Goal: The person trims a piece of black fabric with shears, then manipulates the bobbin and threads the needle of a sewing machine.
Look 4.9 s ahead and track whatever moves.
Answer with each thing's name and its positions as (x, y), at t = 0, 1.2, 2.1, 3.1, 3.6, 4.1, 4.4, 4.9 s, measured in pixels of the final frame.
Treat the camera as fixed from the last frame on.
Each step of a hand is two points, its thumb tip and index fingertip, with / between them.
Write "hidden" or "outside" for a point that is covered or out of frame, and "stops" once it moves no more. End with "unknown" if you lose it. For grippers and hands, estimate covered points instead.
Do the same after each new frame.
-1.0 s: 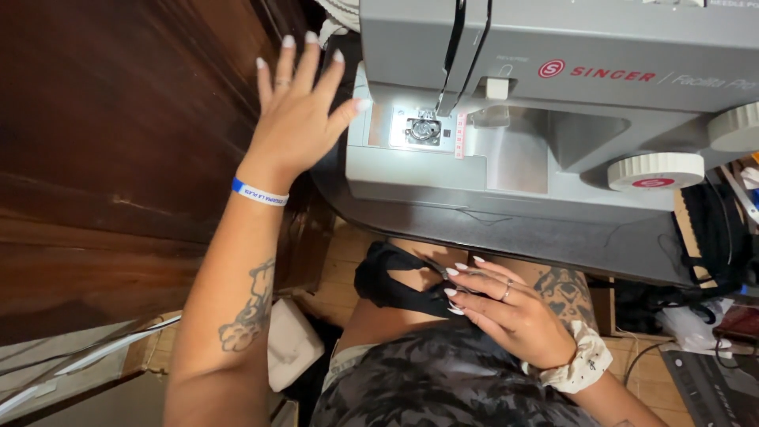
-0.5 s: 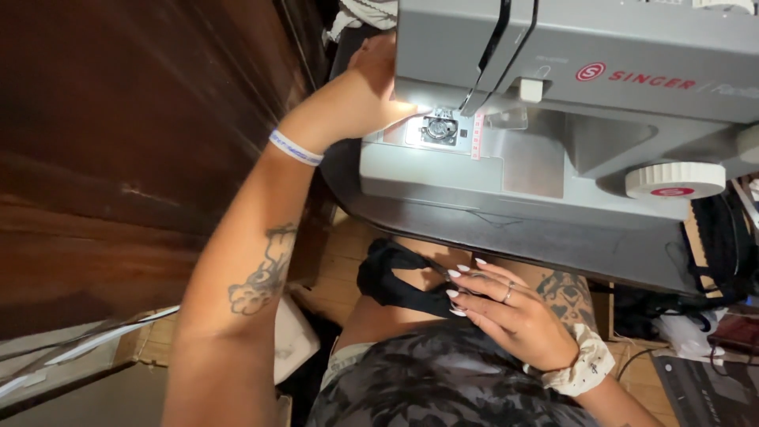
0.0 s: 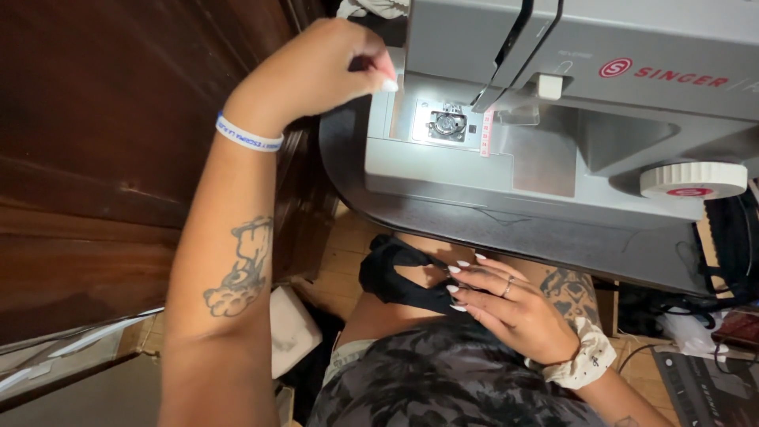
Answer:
small dark metal shears: (449, 270) (746, 220) hidden hidden hidden hidden hidden hidden
clear plastic bobbin cover: (518, 114) (518, 114) (518, 114) (516, 123) (473, 135) (459, 136) (465, 137) (446, 127)
thin black sewing thread: (406, 93) (358, 119) (372, 162) (382, 184) (374, 193) (381, 191) stops
left hand: (386, 78)/(389, 83) (333, 125)/(340, 123) (346, 182)/(354, 174) (362, 207)/(366, 201) (354, 213)/(360, 209) (363, 211)/(370, 207) (361, 214)/(367, 210) (368, 217)/(376, 214)
right hand: (469, 310)/(455, 292) (737, 247)/(742, 236) (696, 267)/(694, 251) (501, 123)/(511, 117) (453, 149)/(457, 126) (448, 148)/(449, 131) (461, 148)/(458, 137) (462, 142)/(453, 132)

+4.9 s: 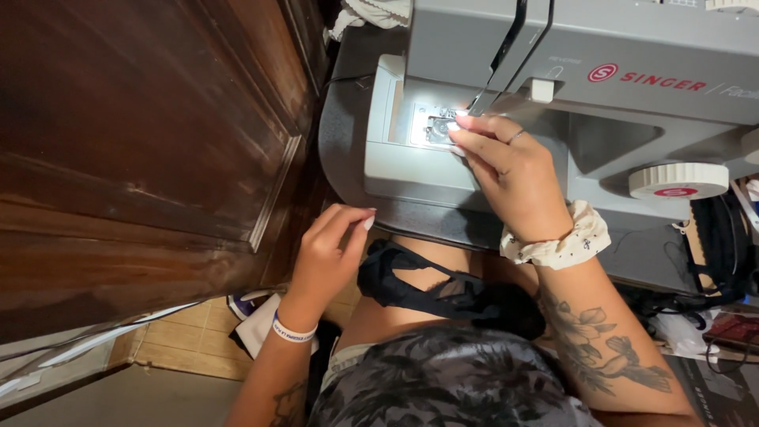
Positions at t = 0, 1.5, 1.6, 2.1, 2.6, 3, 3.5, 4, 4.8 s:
thin black sewing thread: (384, 197) (401, 205) (399, 205) (392, 203) (394, 206) (398, 207) (405, 209) stops
left hand: (368, 219)/(375, 215) (387, 231)/(394, 224) (383, 230)/(391, 223) (376, 228)/(385, 222) (378, 231)/(387, 225) (382, 233)/(391, 227) (389, 233)/(398, 230) stops
right hand: (459, 146)/(450, 136) (461, 139)/(448, 141) (465, 142)/(450, 143) (471, 153)/(460, 147) (459, 147)/(456, 147) (452, 151)/(452, 150) (447, 154)/(452, 156) (449, 153)/(453, 152) (498, 203)/(478, 189)

